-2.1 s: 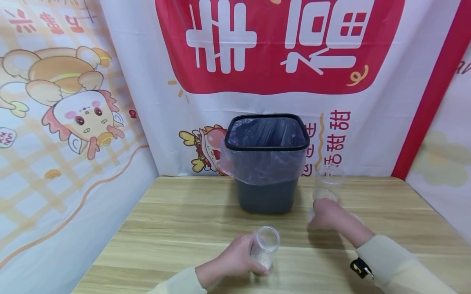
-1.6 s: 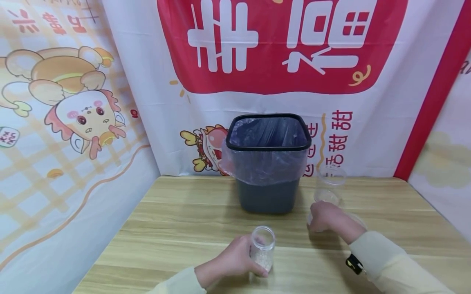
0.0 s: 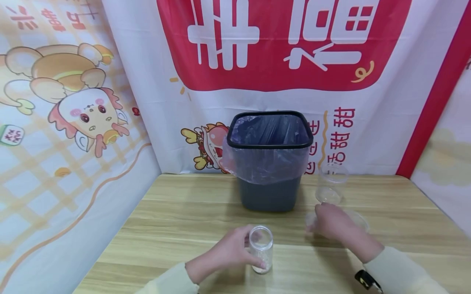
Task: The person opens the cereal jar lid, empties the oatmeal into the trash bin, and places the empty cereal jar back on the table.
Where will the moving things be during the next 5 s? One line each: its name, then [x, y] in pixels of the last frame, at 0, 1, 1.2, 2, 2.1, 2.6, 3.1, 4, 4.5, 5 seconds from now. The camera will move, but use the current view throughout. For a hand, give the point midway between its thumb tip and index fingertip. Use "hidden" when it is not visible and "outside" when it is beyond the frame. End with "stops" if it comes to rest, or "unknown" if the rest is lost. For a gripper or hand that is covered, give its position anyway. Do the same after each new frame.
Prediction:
clear plastic cereal jar: [261, 248] [263, 247] [265, 242] [273, 234] [273, 235] [275, 234] [284, 228] [295, 222] [303, 215] [317, 192]
left hand: [261, 252] [263, 241] [264, 237] [269, 232] [269, 232] [271, 231] [262, 212] [247, 149] [244, 141] [243, 142]
right hand: [308, 225] [284, 238] [278, 239] [267, 242] [267, 242] [269, 239] [277, 235] [288, 231] [296, 224] [309, 201]

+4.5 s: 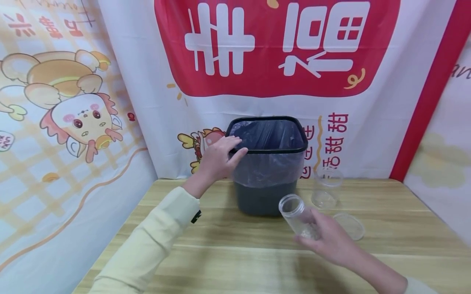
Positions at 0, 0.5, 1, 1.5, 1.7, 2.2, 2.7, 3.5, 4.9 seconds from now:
clear plastic cereal jar: [300, 218] [312, 195] [316, 151] [305, 124] [301, 117] [293, 116] [289, 121] [289, 124] [281, 127]
right hand: [293, 228] [305, 204] [313, 161] [308, 131] [305, 122] [300, 121] [297, 122] [297, 121] [278, 120]

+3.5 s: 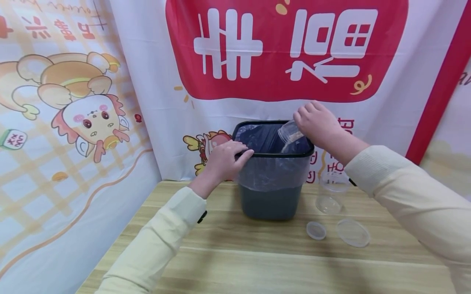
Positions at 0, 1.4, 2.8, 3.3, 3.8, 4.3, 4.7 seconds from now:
clear plastic cereal jar: [296, 128] [288, 131] [283, 127] [286, 130] [283, 117] [282, 122] [282, 118]
right hand: [304, 125] [285, 124] [282, 123] [284, 121] [283, 115] [282, 117] [281, 118]

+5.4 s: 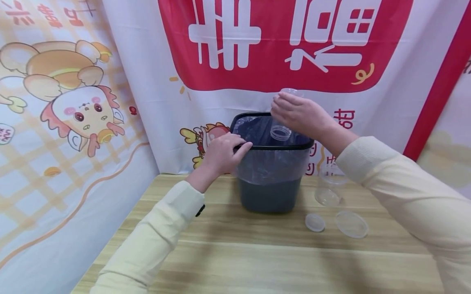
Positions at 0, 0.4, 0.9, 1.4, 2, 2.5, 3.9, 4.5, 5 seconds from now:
clear plastic cereal jar: [285, 115] [287, 111] [296, 108] [314, 106] [334, 130] [336, 157] [288, 228] [285, 233] [285, 235]
right hand: [284, 111] [287, 106] [303, 106] [318, 112] [325, 136] [322, 159] [278, 234] [274, 239] [275, 241]

